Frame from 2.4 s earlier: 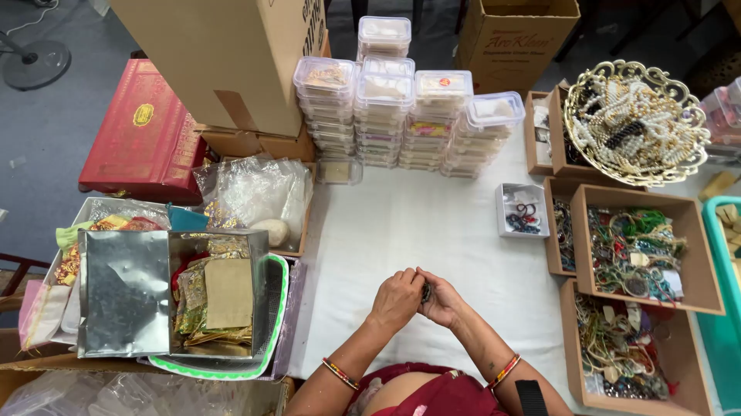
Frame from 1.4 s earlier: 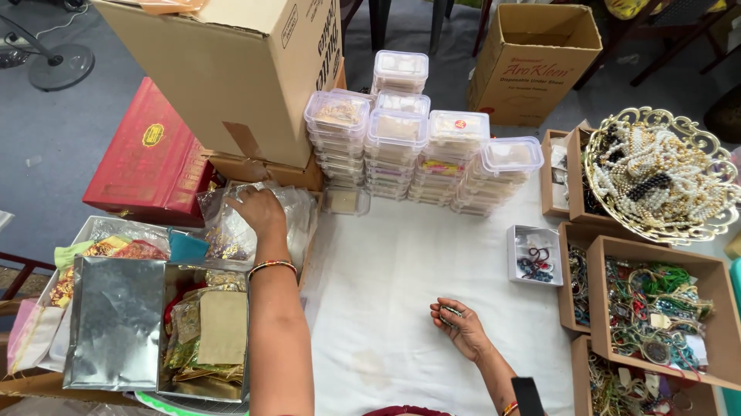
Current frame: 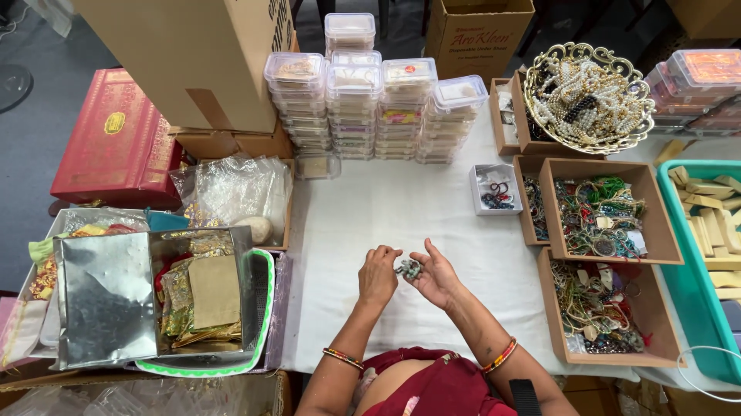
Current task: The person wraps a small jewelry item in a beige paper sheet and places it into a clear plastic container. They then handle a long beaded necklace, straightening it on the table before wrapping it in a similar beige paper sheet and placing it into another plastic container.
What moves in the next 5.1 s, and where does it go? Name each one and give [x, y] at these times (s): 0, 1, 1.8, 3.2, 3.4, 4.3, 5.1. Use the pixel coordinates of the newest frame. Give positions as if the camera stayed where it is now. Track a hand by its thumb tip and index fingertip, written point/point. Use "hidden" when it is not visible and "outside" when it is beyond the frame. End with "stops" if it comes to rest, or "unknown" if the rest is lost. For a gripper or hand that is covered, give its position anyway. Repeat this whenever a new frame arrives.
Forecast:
small dark beaded jewelry: [409, 269] [395, 243] [400, 273] [412, 268] [411, 268] [422, 266] hidden
small clear plastic bag: hidden [399, 253] [402, 272] [415, 267] [416, 268] [427, 264] [406, 278]
beige paper wrapper: [214, 290] [214, 290] [214, 290] [216, 287] [217, 288] [374, 240] [384, 243]
left hand: [389, 268]/[401, 251] [380, 281]/[393, 263] [392, 264]/[390, 263] [218, 298]/[181, 299] [214, 298]/[186, 298] [365, 244]/[340, 232] [384, 259]/[387, 256]
right hand: [430, 240]/[406, 255] [435, 270]/[420, 256] [413, 273]/[417, 257] [416, 261]/[424, 259] [416, 261]/[424, 259] [429, 258]/[437, 256] [419, 279]/[412, 274]

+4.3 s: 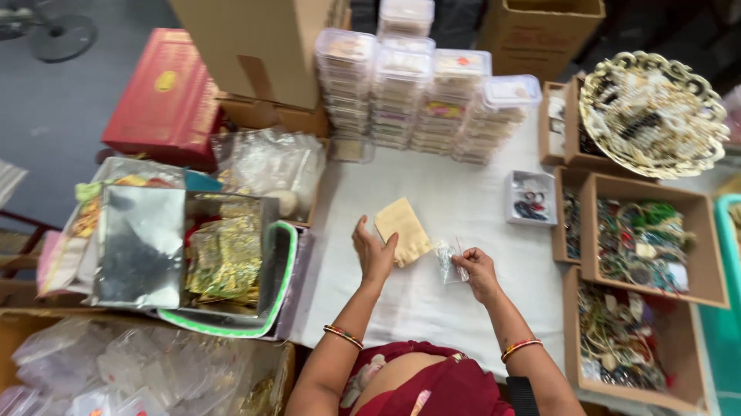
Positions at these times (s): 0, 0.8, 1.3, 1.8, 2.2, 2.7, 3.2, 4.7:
small clear plastic bag: [450, 262] [429, 273] [432, 263] [438, 278] [441, 275] [446, 275] hidden hidden
beige paper wrapper: [402, 230] [411, 234] [415, 232] [418, 233] [429, 239] [438, 244] [441, 253] [432, 243]
left hand: [393, 232]/[369, 217] [409, 250]/[412, 248] [420, 259]/[426, 247] [432, 266]/[444, 257] [430, 270]/[446, 260] [438, 269]/[450, 261] [443, 271]/[453, 265] [410, 274]/[407, 260]
right hand: [454, 256]/[462, 255] [441, 276]/[435, 270] [444, 267]/[440, 260] [442, 258]/[447, 256] [445, 261]/[446, 255] [449, 264]/[449, 256] [456, 267]/[467, 249] [457, 284]/[461, 266]

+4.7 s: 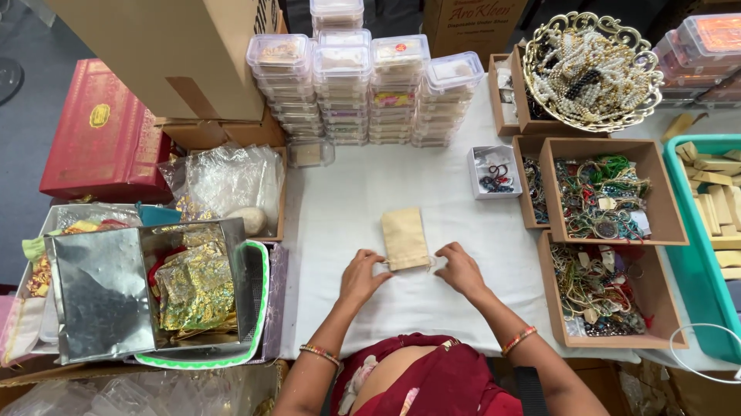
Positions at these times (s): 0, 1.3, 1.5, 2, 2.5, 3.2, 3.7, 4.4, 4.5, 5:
beige paper wrapper: [405, 238] [403, 239] [403, 239] [407, 233] [412, 253] [415, 260] [416, 260] [415, 260] [417, 261] [422, 266]
left hand: [388, 273]/[383, 259] [394, 259]/[390, 256] [396, 261]/[396, 259] [404, 269]/[404, 255] [406, 270]/[407, 250] [403, 256]/[407, 227] [407, 256]/[405, 247] [404, 254]/[405, 244] [403, 257]/[404, 249] [412, 269]/[403, 263]
right hand: [436, 273]/[437, 255] [418, 269]/[411, 257] [424, 267]/[412, 255] [416, 257]/[413, 252] [420, 260]/[423, 265] [419, 259]/[407, 238] [423, 260]/[421, 251] [423, 258]/[424, 248] [423, 258]/[426, 252] [431, 251]/[435, 234]

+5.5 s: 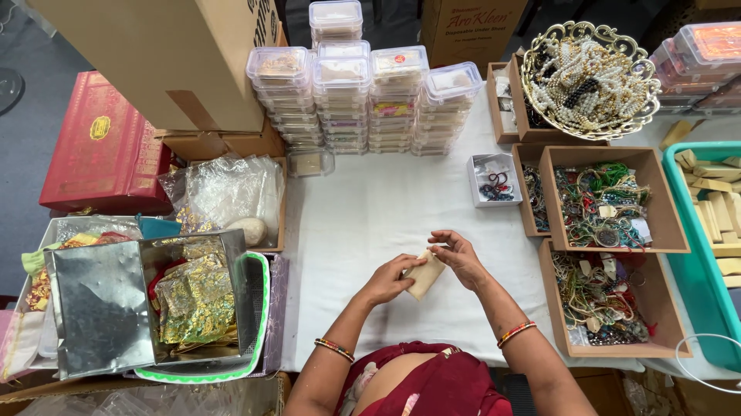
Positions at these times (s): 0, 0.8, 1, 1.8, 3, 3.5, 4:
beige paper wrapper: [424, 274] [406, 251] [406, 249] [407, 262] [410, 262] [415, 267] [415, 269]
left hand: [414, 283]/[428, 262] [406, 269]/[402, 239] [404, 269]/[394, 236] [401, 264]/[399, 246] [404, 266]/[402, 251] [414, 267]/[410, 257] [409, 268]/[402, 259]
right hand: [434, 249]/[433, 235] [401, 272]/[406, 242] [397, 285]/[400, 250] [402, 279]/[402, 243] [406, 276]/[412, 236] [419, 253]/[418, 253] [422, 257]/[420, 250]

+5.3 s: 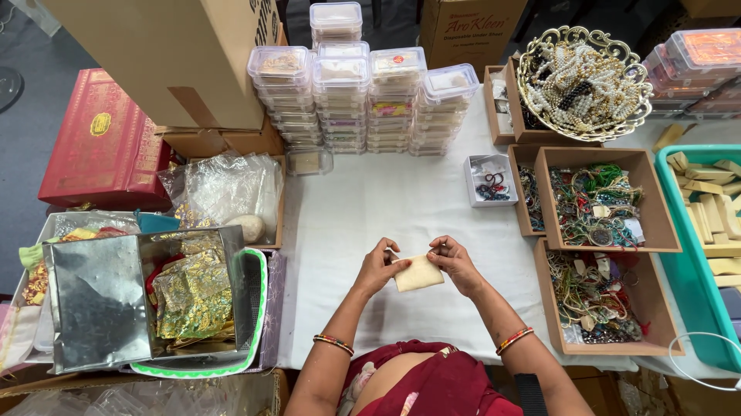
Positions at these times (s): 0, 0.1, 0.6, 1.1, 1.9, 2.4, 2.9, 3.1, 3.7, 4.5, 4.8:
beige paper wrapper: [418, 273] [419, 276] [416, 268] [408, 264] [420, 277] [419, 263] [430, 240] [429, 242] [443, 241] [449, 231] [446, 276]
left hand: [411, 260]/[396, 257] [411, 269]/[399, 262] [411, 274]/[415, 250] [403, 271]/[400, 248] [411, 275]/[407, 270] [308, 323]/[305, 320] outside outside/[205, 403] outside [413, 301]/[409, 292] [371, 262]/[367, 219]
right hand: [429, 254]/[431, 246] [429, 254]/[429, 245] [426, 236]/[425, 232] [413, 261]/[423, 227] [421, 286]/[412, 259] [426, 259]/[422, 257] [434, 235]/[430, 237] [434, 237]/[431, 239] [449, 237]/[443, 238] [454, 235]/[453, 229] [453, 267]/[450, 265]

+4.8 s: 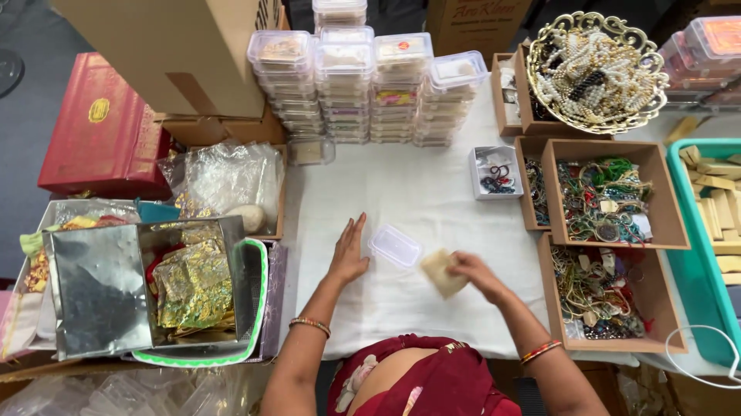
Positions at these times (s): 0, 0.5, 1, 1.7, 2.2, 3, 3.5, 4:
beige paper wrapper: [443, 273] [434, 240] [418, 254] [404, 247] [406, 250] stops
clear lidded plastic container: [395, 246] [399, 247] [408, 233] [409, 237] [410, 242] [409, 243] [412, 247] [409, 251]
left hand: [368, 256]/[365, 214] [401, 273]/[381, 250] [393, 249]/[388, 226] [400, 261]/[392, 236] [402, 264]/[394, 235] [402, 265]/[399, 243] [402, 253]/[397, 243] [403, 273]/[392, 252]
right hand: [451, 265]/[447, 262] [442, 236]/[433, 225] [424, 247]/[418, 243] [417, 249]/[412, 242] [416, 237]/[412, 234] [417, 243]/[421, 241] [420, 249]/[424, 243] [422, 262]/[425, 249]

